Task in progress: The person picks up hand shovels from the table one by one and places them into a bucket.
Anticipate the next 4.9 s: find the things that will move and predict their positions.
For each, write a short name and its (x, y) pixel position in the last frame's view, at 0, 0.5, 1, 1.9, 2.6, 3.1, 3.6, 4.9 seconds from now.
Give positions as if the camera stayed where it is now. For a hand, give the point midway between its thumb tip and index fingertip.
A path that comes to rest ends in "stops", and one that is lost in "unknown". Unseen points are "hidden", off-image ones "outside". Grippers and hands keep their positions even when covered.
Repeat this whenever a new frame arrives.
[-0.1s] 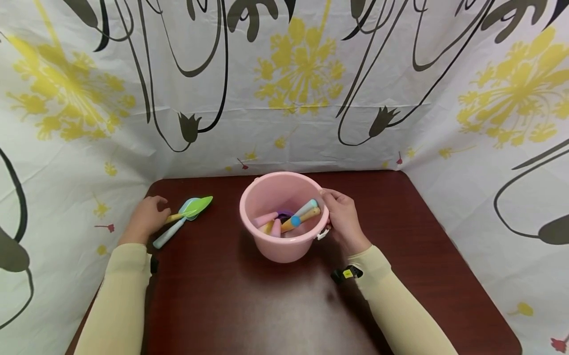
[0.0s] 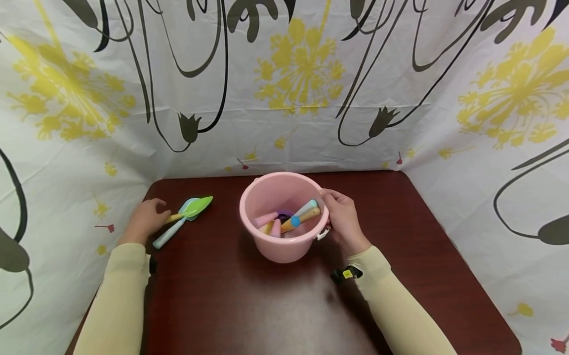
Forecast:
green shovel with yellow handle: (182, 215) (182, 215) (183, 214) (182, 210) (184, 203) (191, 190) (204, 184) (257, 193)
left hand: (171, 208) (174, 217) (174, 218) (176, 211) (176, 204) (179, 192) (192, 185) (246, 190)

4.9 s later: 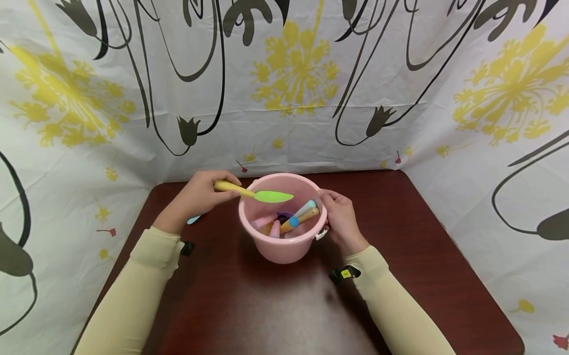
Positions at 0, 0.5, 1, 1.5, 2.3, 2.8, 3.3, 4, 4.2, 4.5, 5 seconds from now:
green shovel with yellow handle: (252, 194) (262, 195) (268, 198) (271, 201) (280, 202) stops
left hand: (245, 191) (256, 190) (266, 191) (271, 191) (283, 190) (283, 189) (281, 190) (278, 185) (276, 182) (270, 176) (238, 179)

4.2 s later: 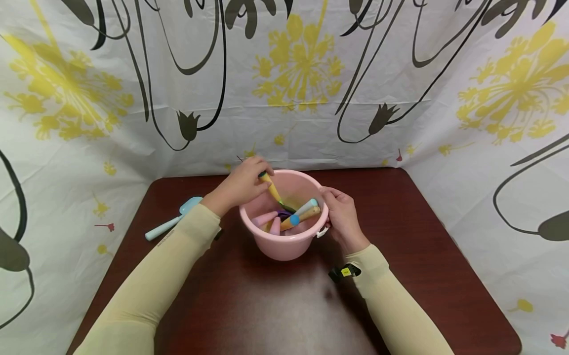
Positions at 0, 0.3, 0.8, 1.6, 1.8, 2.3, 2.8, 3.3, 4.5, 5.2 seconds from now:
light blue shovel: (177, 219) (177, 219) (177, 219) (177, 219) (177, 219) (176, 218) (180, 218) (178, 210) (168, 204) (169, 202)
left hand: (277, 179) (272, 173) (239, 176) (174, 214) (168, 218) (165, 230) (165, 230) (163, 220) (158, 202) (160, 194)

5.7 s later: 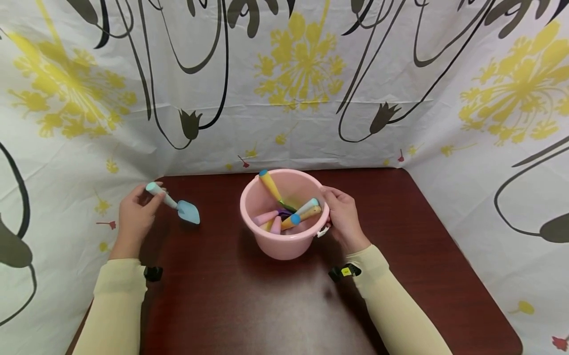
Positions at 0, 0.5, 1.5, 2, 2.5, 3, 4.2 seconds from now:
light blue shovel: (173, 204) (178, 199) (193, 192) (209, 175) (232, 172) (250, 180) (262, 196)
left hand: (169, 188) (173, 180) (192, 167) (205, 147) (235, 146) (258, 156) (271, 176)

